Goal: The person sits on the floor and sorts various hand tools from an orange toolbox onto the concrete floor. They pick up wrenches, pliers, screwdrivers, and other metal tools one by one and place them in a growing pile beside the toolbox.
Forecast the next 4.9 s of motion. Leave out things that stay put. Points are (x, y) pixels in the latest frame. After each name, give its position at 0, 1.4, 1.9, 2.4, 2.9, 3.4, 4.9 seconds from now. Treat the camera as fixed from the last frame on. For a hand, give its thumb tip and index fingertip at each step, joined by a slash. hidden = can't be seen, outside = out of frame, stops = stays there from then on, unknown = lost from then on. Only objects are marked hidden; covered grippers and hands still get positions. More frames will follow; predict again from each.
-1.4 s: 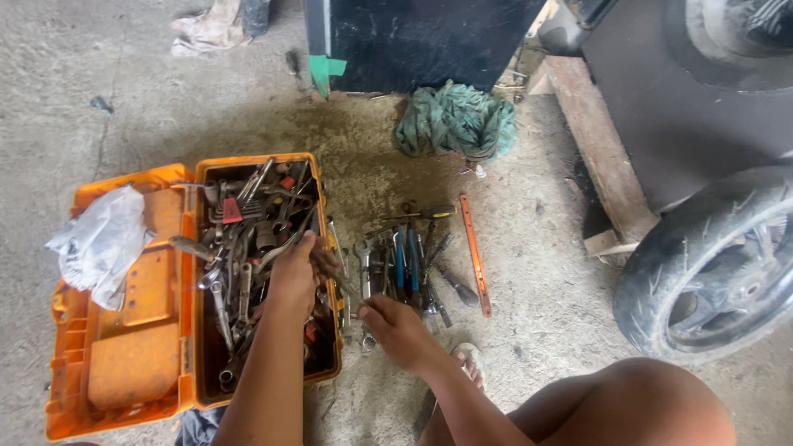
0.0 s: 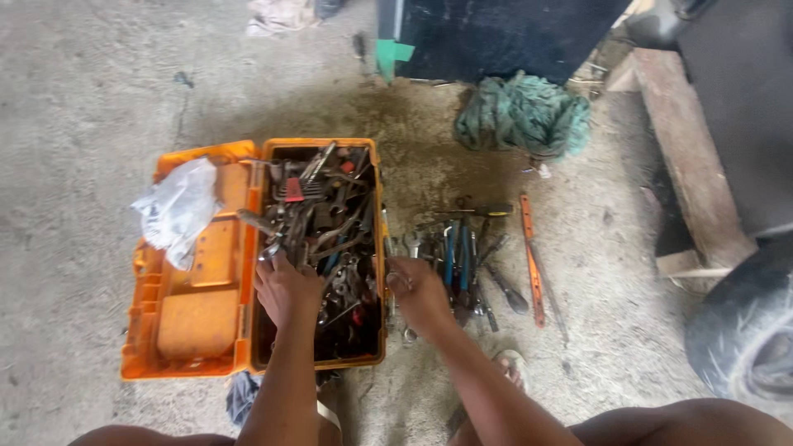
left hand: (304, 268)/(282, 252) (408, 289)/(417, 280) (353, 262)/(342, 247) (327, 263)/(318, 260) (353, 268)/(347, 261) (315, 286)/(301, 281) (307, 299)/(302, 293)
right hand: (394, 278)/(391, 257) (463, 304)/(462, 301) (462, 293)/(470, 279) (372, 286)/(371, 272) (448, 282)/(445, 267) (416, 293)/(418, 277) (353, 295)/(355, 286)

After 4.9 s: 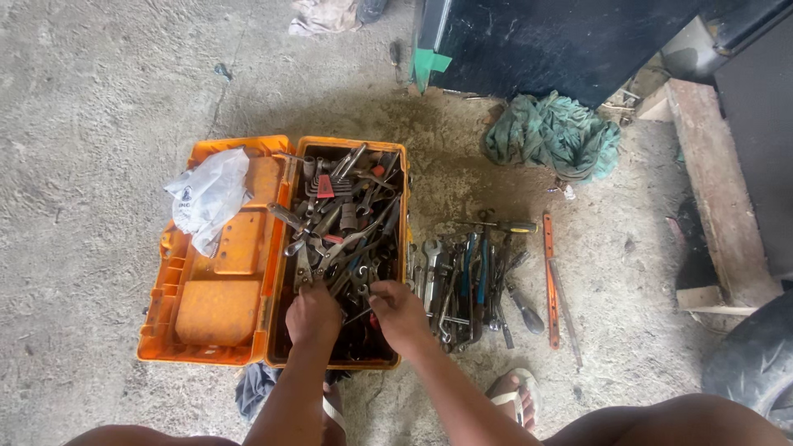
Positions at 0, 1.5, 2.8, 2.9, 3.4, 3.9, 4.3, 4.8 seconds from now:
hex key set in red holder: (328, 187) (389, 238) (534, 219) stops
long tool with red and black handle: hidden hidden hidden hidden hidden (412, 238) (556, 274) (537, 282)
left hand: (325, 296)/(320, 290) (401, 250)/(381, 225) (313, 199)/(309, 200) (319, 204)/(307, 203) (354, 205)/(349, 220) (396, 269)/(382, 259) (335, 221)/(317, 210) (332, 224)/(306, 211)
right hand: (374, 296)/(375, 288) (398, 229)/(394, 222) (440, 247)/(439, 240) (436, 245)/(435, 239) (402, 245)/(397, 243) (439, 274)/(429, 266) (553, 305)/(560, 296) (507, 288)/(524, 273)

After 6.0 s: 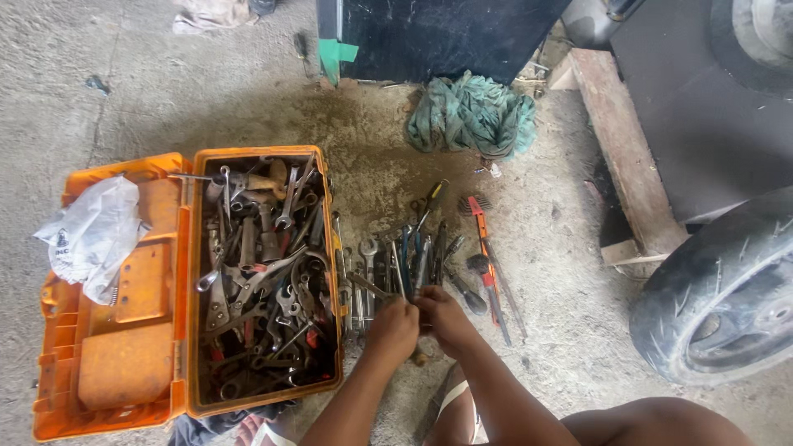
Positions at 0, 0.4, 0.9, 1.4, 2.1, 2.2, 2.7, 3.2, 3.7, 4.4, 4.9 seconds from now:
silver offset ring wrench: (214, 270) (214, 270) (214, 270) (214, 270) (218, 271) (218, 270) (230, 258) (416, 244) (437, 272) stops
silver locking pliers: (217, 297) (217, 297) (217, 297) (217, 297) (217, 297) (217, 297) (217, 297) (217, 297) (217, 272) (191, 262) (263, 295)
left hand: (411, 304)/(408, 314) (392, 271)/(374, 270) (276, 249)/(235, 235) (373, 273)/(350, 254) (257, 286)/(210, 252) (252, 282)/(209, 253) (232, 268)/(227, 264) (342, 283)/(333, 275) (266, 289)/(231, 256) (217, 259)/(209, 265) (312, 297)/(301, 271)
right hand: (419, 297)/(415, 296) (471, 287)/(470, 269) (424, 290)/(429, 273) (386, 258)/(376, 253) (445, 305)/(456, 286) (444, 303)/(456, 285) (380, 269)/(379, 257) (414, 265)/(409, 266) (439, 289)/(447, 276) (362, 284)/(364, 267) (361, 255)/(360, 231)

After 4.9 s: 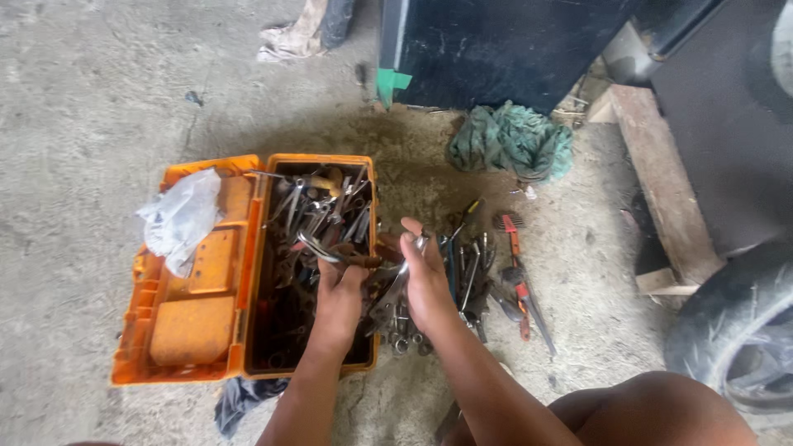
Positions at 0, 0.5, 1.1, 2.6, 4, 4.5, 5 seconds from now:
silver locking pliers: (328, 254) (419, 283) (431, 273) (494, 257) (495, 265) stops
left hand: (361, 271)/(352, 249) (438, 315)/(422, 263) (441, 313)/(433, 297) (351, 293)/(314, 277) (409, 257)/(403, 269) (347, 294)/(309, 284) (339, 301)/(312, 299)
right hand: (409, 235)/(406, 220) (376, 279)/(379, 232) (408, 251)/(417, 228) (480, 282)/(487, 271) (461, 286)/(465, 271) (449, 284)/(455, 270) (441, 283)/(444, 272)

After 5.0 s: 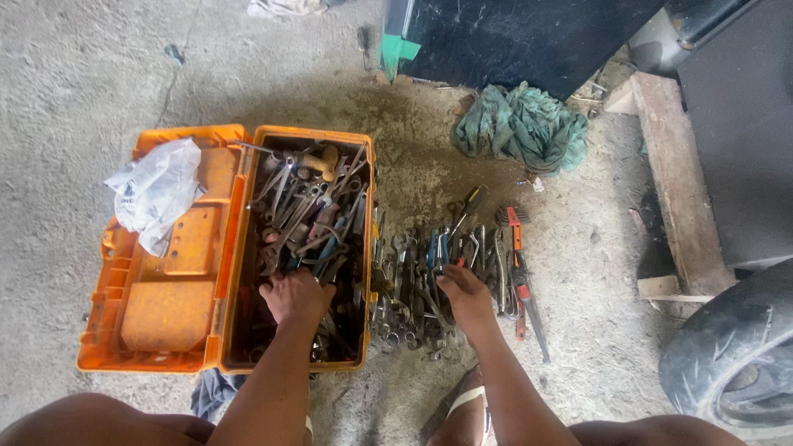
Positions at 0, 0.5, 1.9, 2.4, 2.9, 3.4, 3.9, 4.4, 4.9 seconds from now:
large blue-handled pliers: (310, 263) (292, 230) (452, 242) stops
small combination wrench: hidden hidden hidden hidden hidden hidden (350, 284) (375, 272) (425, 283)
left hand: (333, 292)/(304, 288) (292, 235)/(269, 226) (324, 307)/(307, 305) (329, 277)/(325, 283) (323, 334)/(315, 323) (325, 351)/(318, 320) (322, 336)/(310, 335) (321, 308)/(313, 313) (356, 264)/(350, 269)
right hand: (442, 280)/(446, 268) (397, 262)/(399, 251) (428, 271)/(424, 258) (330, 309)/(328, 306) (343, 303)/(341, 294) (333, 339)/(334, 321) (339, 313)/(342, 314) (402, 273)/(392, 271) (435, 291)/(431, 282)

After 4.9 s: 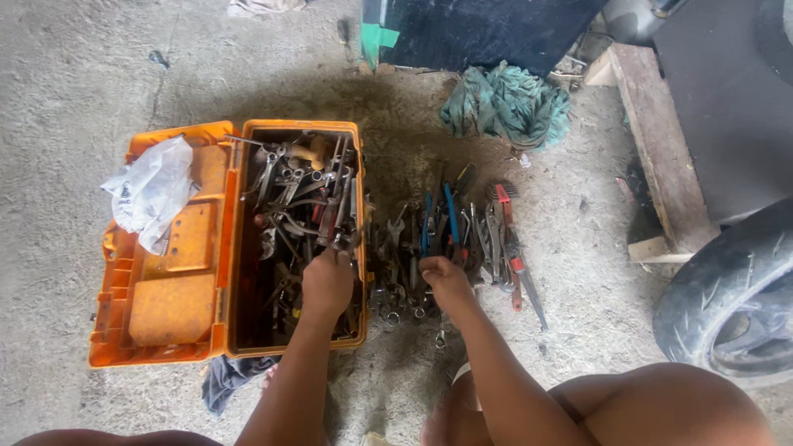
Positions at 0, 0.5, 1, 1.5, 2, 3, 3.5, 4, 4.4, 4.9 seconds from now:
slim silver wrench: (343, 245) (376, 216) (384, 194) stops
long dark T-handle wrench: hidden hidden (312, 254) (309, 222) (299, 193) (415, 218) (402, 179) stops
silver adjustable wrench: hidden hidden hidden hidden hidden hidden (274, 220) (321, 227) (321, 184) (437, 218)
left hand: (344, 250)/(339, 256) (378, 247)/(363, 231) (331, 269)/(303, 260) (309, 266)/(302, 268) (304, 265)/(309, 266) (344, 262)/(335, 266) (290, 229)/(273, 215) (311, 239)/(298, 234) (318, 194)/(318, 196) (333, 242)/(317, 232)
right hand: (426, 273)/(422, 265) (454, 221)/(449, 211) (439, 244)/(433, 235) (411, 236)/(406, 228) (396, 246)/(393, 237) (419, 250)/(418, 236) (403, 258)/(400, 244) (352, 258)/(350, 243) (310, 227)/(315, 210) (431, 231)/(439, 217)

